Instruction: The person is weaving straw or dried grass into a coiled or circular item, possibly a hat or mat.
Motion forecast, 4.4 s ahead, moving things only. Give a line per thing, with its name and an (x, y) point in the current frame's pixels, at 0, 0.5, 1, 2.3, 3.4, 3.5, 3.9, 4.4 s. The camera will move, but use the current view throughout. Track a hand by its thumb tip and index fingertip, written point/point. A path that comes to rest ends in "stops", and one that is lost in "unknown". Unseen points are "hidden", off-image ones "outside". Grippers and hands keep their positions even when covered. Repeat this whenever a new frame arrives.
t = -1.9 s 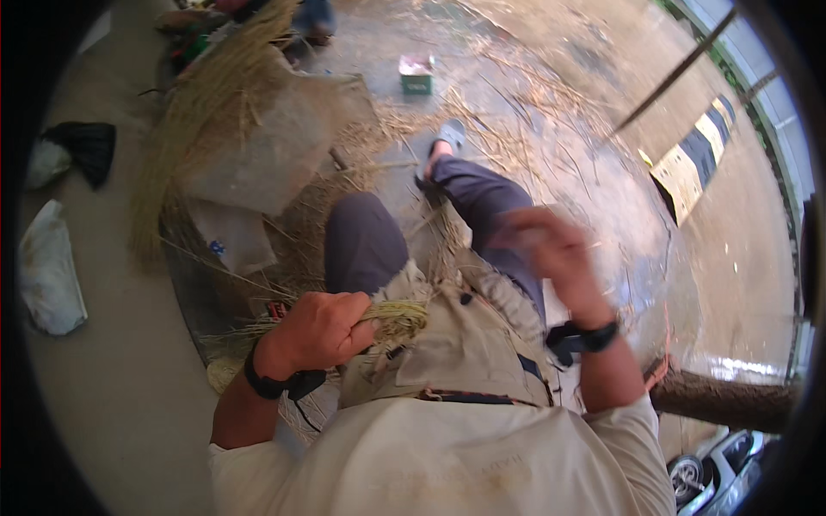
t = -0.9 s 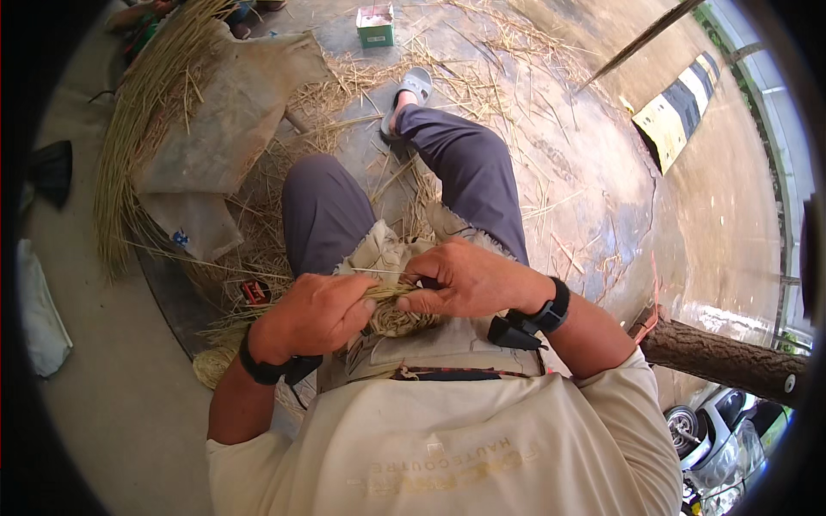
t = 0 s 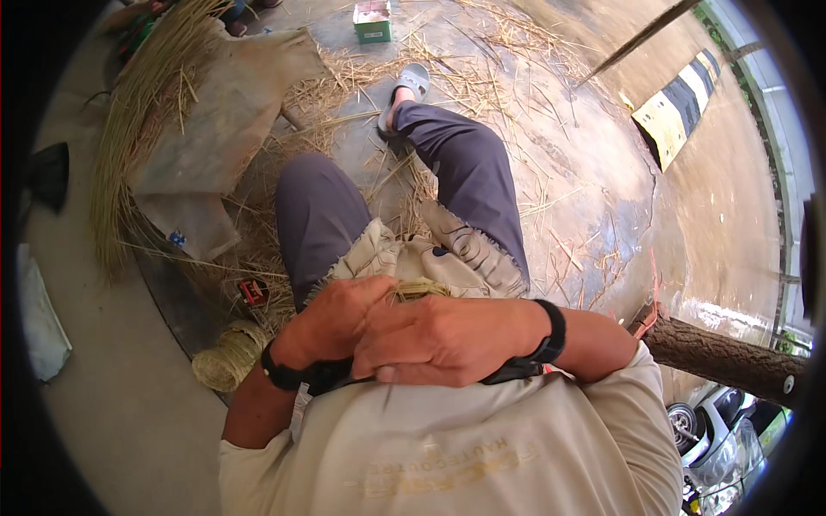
coiled straw weaving with loose ends: (419, 290) (374, 267) (355, 245) (387, 263) (324, 285) (359, 302) (382, 307) (380, 312)
metal needle with thread: hidden hidden hidden (341, 211) hidden hidden hidden (369, 263)
left hand: (396, 308)/(400, 287) (352, 265)/(353, 271) (338, 249)/(326, 255) (370, 278)/(360, 265) (302, 291)/(299, 275) (338, 301)/(343, 270) (358, 299)/(376, 265) (348, 308)/(357, 283)
right hand: (386, 380)/(367, 374) (509, 242)/(490, 229) (428, 285)/(418, 275) (395, 241)/(407, 237) (572, 175)/(555, 168) (420, 254)/(396, 216) (448, 258)/(432, 262) (393, 306)/(410, 295)

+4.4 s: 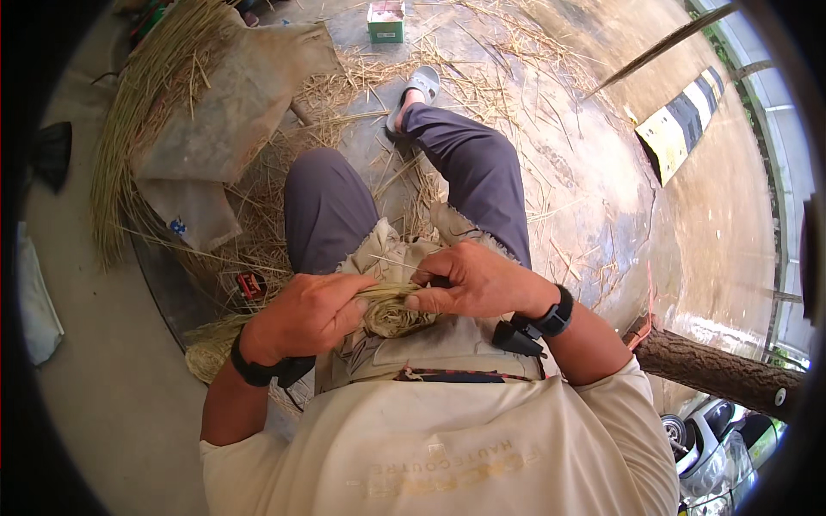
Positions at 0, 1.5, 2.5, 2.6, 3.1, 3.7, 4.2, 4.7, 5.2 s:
coiled straw weaving with loose ends: (394, 311) (362, 245) (379, 245) (378, 242) (386, 240) (415, 278) (426, 285) (302, 291) (395, 305)
metal needle with thread: (386, 261) hidden (393, 268) (393, 269) (383, 261) (420, 299) (396, 196) (655, 137) (428, 273)
left hand: (362, 305)/(372, 281) (343, 245)/(338, 251) (358, 251)/(350, 247) (360, 253)/(351, 247) (369, 257)/(358, 248) (396, 286)/(384, 280) (404, 298)/(391, 294) (285, 289)/(276, 282) (370, 295)/(386, 265)
right hand: (409, 305)/(424, 295) (605, 197)/(588, 183) (425, 290)/(418, 283) (422, 290)/(416, 283) (402, 278)/(405, 284) (405, 245)/(417, 241) (402, 216)/(393, 225) (671, 156)/(657, 143) (452, 292)/(443, 279)

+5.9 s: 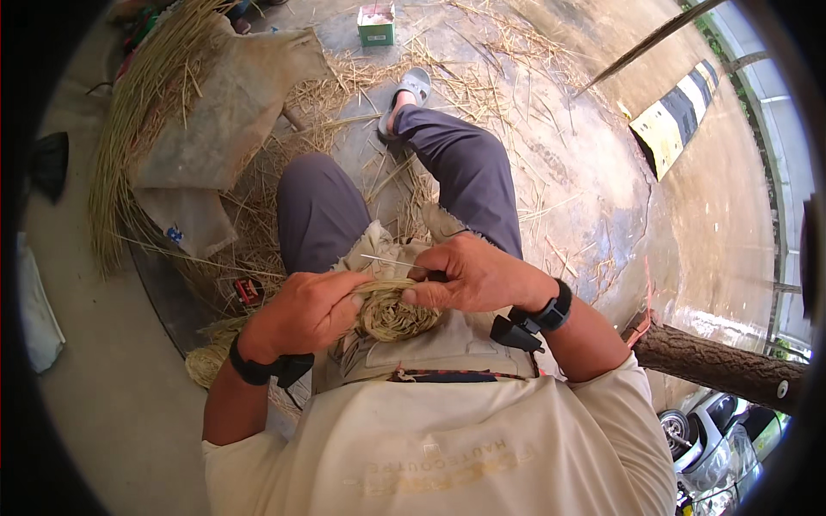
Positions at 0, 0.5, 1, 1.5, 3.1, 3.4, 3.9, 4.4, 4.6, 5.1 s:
coiled straw weaving with loose ends: (394, 311) (413, 307) (405, 285) (339, 242) (400, 272) (415, 268) (299, 267) (387, 304) (396, 304) (398, 308)
metal needle with thread: (387, 261) (489, 180) (386, 368) (618, 154) (409, 277) (397, 229) (678, 135) (416, 252) (456, 244) (400, 253)
left hand: (359, 302)/(369, 281) (384, 299)/(388, 290) (382, 288)/(385, 280) (320, 243)/(318, 250) (384, 273)/(377, 259) (387, 282)/(382, 268) (281, 273)/(273, 267) (360, 295)/(375, 254) (374, 292)/(393, 258) (363, 297)/(375, 273)
right hand: (408, 297)/(425, 290) (484, 220)/(462, 233) (401, 365)/(385, 365) (617, 189)/(600, 174) (386, 233)/(396, 229) (384, 195)/(391, 200) (672, 155)/(662, 147) (437, 281)/(420, 264) (466, 259)/(464, 276) (404, 289)/(419, 284)

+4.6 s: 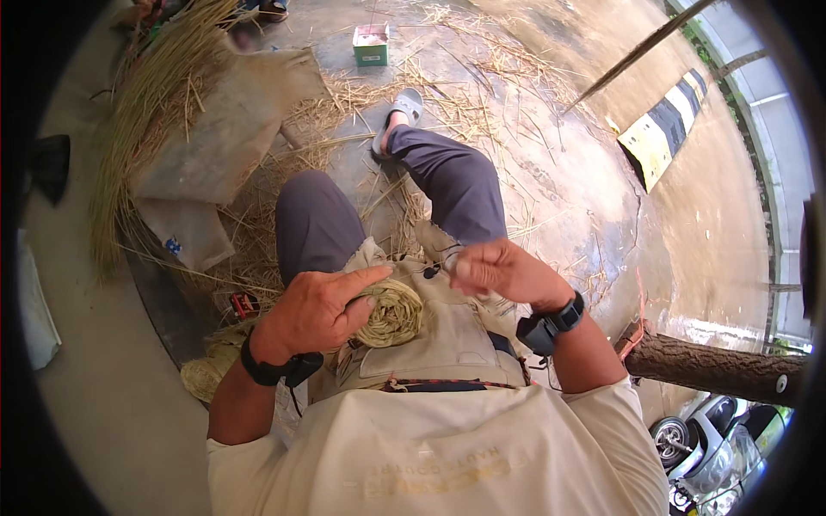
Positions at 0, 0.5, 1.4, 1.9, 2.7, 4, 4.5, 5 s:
coiled straw weaving with loose ends: (390, 313) (391, 317) (403, 296) (350, 253) (382, 260) (408, 291) (302, 276) (396, 314)
metal needle with thread: (447, 257) (393, 265) (389, 376) (388, 338) (387, 280) hidden hidden hidden
left hand: (369, 302)/(386, 269) (358, 307)/(369, 284) (376, 295)/(382, 287) (327, 252)/(324, 255) (358, 266)/(352, 260) (398, 302)/(384, 299) (287, 288)/(275, 288) (378, 308)/(386, 275)
right hand: (456, 270)/(454, 287) (397, 298)/(411, 295) (391, 367)/(374, 369) (588, 201)/(571, 186) (411, 305)/(407, 298) (395, 256)/(383, 257) (616, 165)/(601, 155) (408, 275)/(384, 249)

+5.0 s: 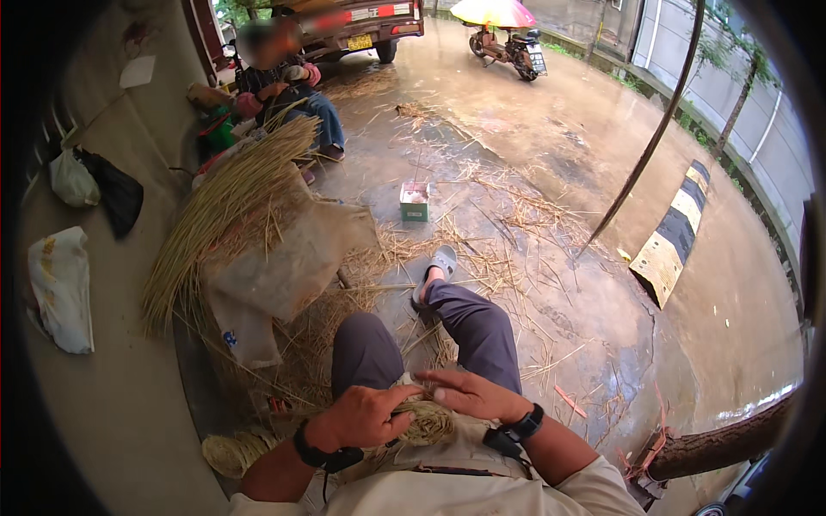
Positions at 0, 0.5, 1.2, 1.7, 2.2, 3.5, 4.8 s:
coiled straw weaving with loose ends: (425, 422) (427, 425) (504, 326) (490, 333) (497, 332) (500, 341) (558, 334)
small bunch of straw strands: hidden hidden hidden hidden (249, 371) (333, 361) (352, 283)
left hand: (412, 416)/(420, 394) (414, 420)/(429, 400) (295, 350)/(285, 328) (258, 408)/(254, 401) (279, 398)/(278, 385) (333, 369)/(332, 370) (372, 310)/(373, 307)
right hand: (436, 395)/(419, 377) (460, 353)/(444, 373) (520, 315)/(509, 328) (503, 317)/(496, 334) (509, 318)/(504, 334) (511, 322)/(502, 335) (578, 325)/(570, 335)

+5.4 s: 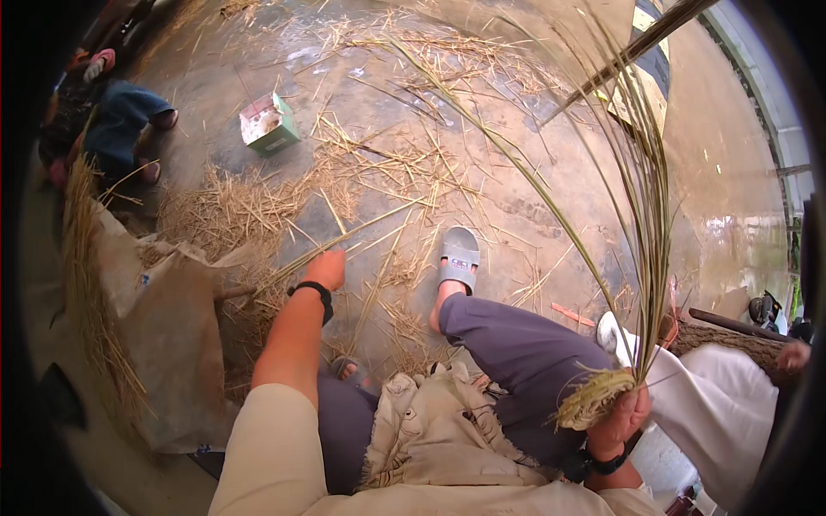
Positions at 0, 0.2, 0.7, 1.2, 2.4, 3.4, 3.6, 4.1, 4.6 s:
coiled straw weaving with loose ends: (595, 399) (600, 410) (602, 416) (600, 416) (600, 340) (598, 335) (593, 338) (583, 350) (570, 361)
small bunch of straw strands: (329, 245) (334, 246) (356, 270) (356, 270) (234, 480) (331, 422) (318, 413) (293, 406) (297, 431)
left hand: (335, 270)/(337, 265) (339, 262)/(341, 244) (374, 279)/(356, 260) (351, 279)/(349, 276) (234, 485)/(229, 476) (334, 427)/(335, 427) (321, 416)/(323, 415) (296, 405)/(289, 386) (303, 432)/(298, 410)
right hand: (632, 393)/(619, 375) (635, 401)/(617, 386) (635, 405)/(620, 396) (632, 409)/(617, 396) (633, 345)/(614, 333) (629, 342)/(614, 317) (623, 347)/(610, 322) (613, 358)/(599, 338) (601, 366)/(590, 357)

